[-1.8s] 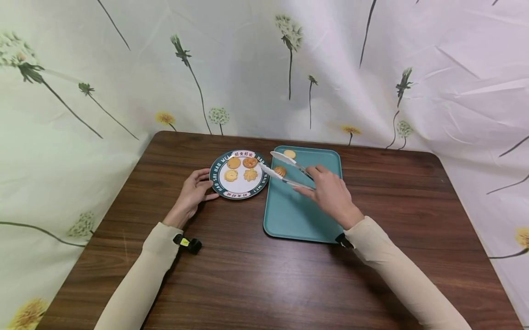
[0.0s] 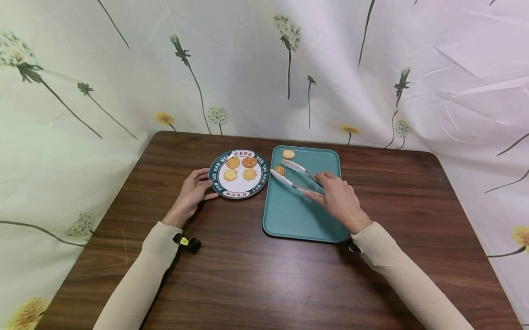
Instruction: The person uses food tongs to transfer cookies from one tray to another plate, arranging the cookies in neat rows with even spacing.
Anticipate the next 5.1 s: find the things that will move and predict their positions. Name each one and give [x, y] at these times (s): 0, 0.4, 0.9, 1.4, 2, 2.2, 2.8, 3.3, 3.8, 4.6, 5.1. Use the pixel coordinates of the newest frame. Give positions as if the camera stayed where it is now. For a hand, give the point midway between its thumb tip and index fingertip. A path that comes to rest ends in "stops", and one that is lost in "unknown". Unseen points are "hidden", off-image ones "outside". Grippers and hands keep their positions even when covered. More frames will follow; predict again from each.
white-tipped metal food tongs: [301, 181] [302, 181] [302, 182] [302, 183] [301, 183] [301, 183] [301, 183] [300, 179] [298, 179] [286, 183] [276, 188]
golden-brown swirl cookie: [279, 171] [279, 171] [279, 171] [279, 171] [279, 171] [279, 171] [279, 170] [279, 167] [275, 166] [262, 170] [253, 176]
right hand: [298, 188] [299, 189] [299, 190] [299, 191] [299, 192] [299, 192] [298, 191] [297, 188] [296, 187] [284, 190] [275, 196]

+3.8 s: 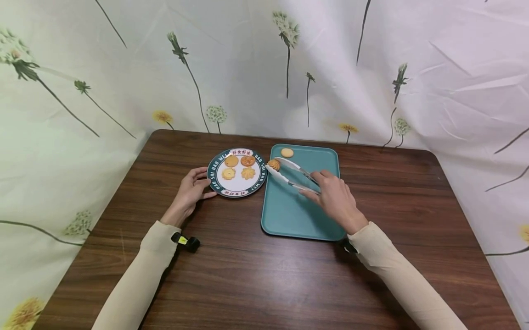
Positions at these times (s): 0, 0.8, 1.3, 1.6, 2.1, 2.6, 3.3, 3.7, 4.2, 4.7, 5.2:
white-tipped metal food tongs: [297, 178] [285, 182] [274, 187] [272, 188] [265, 189] [260, 191] [253, 193] stops
golden-brown swirl cookie: [274, 165] [260, 169] [251, 175] [248, 176] [242, 178] [235, 181] [228, 184] stops
right hand: [294, 186] [282, 189] [273, 195] [271, 196] [266, 197] [259, 199] [252, 200] [250, 201] stops

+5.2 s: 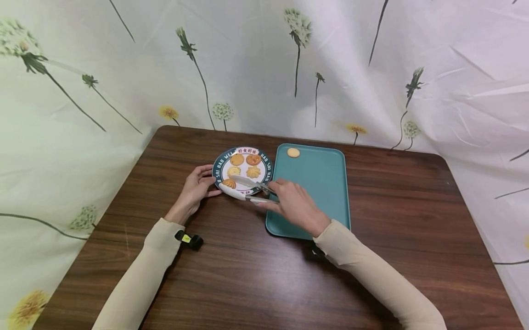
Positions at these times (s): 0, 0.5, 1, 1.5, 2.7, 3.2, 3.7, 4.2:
white-tipped metal food tongs: [255, 192] [255, 192] [256, 191] [261, 187] [289, 174] [299, 169] [309, 168] [313, 167]
right hand: [253, 200] [253, 199] [254, 196] [260, 193] [285, 180] [294, 176] [303, 173] [308, 172]

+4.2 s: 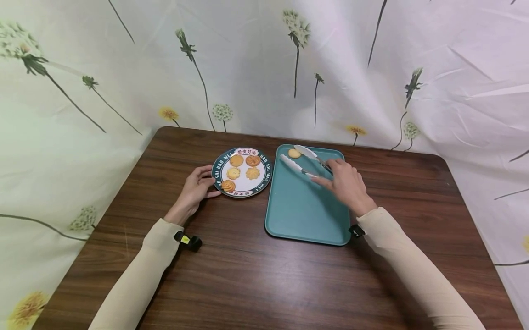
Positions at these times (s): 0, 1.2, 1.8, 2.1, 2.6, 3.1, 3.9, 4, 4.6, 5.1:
white-tipped metal food tongs: [312, 168] [316, 167] [315, 166] [315, 166] [315, 166] [316, 166] [314, 169] [313, 170] [309, 175] [307, 177]
pale round cookie: [294, 153] [295, 154] [295, 153] [295, 153] [295, 153] [296, 153] [291, 156] [291, 157] [285, 162] [282, 164]
right hand: [307, 173] [312, 173] [311, 173] [311, 173] [311, 173] [312, 174] [310, 176] [310, 177] [307, 182] [304, 185]

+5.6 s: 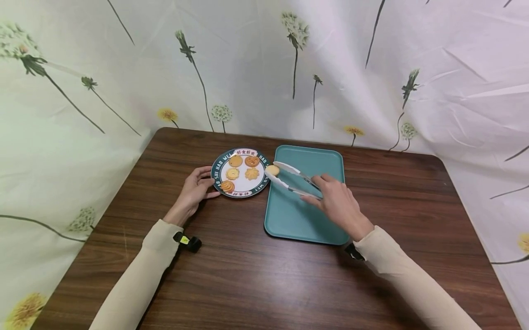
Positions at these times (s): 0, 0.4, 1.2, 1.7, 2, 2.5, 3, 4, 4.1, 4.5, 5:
white-tipped metal food tongs: [298, 184] [290, 187] [282, 191] [278, 193] [277, 193] [275, 192] [275, 191] [273, 190] [273, 190] [274, 192] [289, 180]
pale round cookie: [272, 171] [265, 175] [257, 181] [252, 184] [251, 185] stops
right hand: [295, 191] [289, 196] [281, 199] [277, 200] [276, 200] [274, 197] [273, 196] [271, 195] [271, 195] [273, 197] [288, 188]

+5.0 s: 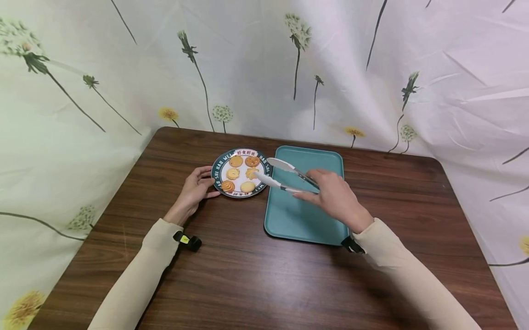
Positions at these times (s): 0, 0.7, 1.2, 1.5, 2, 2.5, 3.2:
white-tipped metal food tongs: [290, 181] [318, 177] [342, 174] [356, 176] [367, 177] [372, 179] [371, 180]
right hand: [288, 188] [316, 184] [338, 181] [349, 183] [361, 185] stops

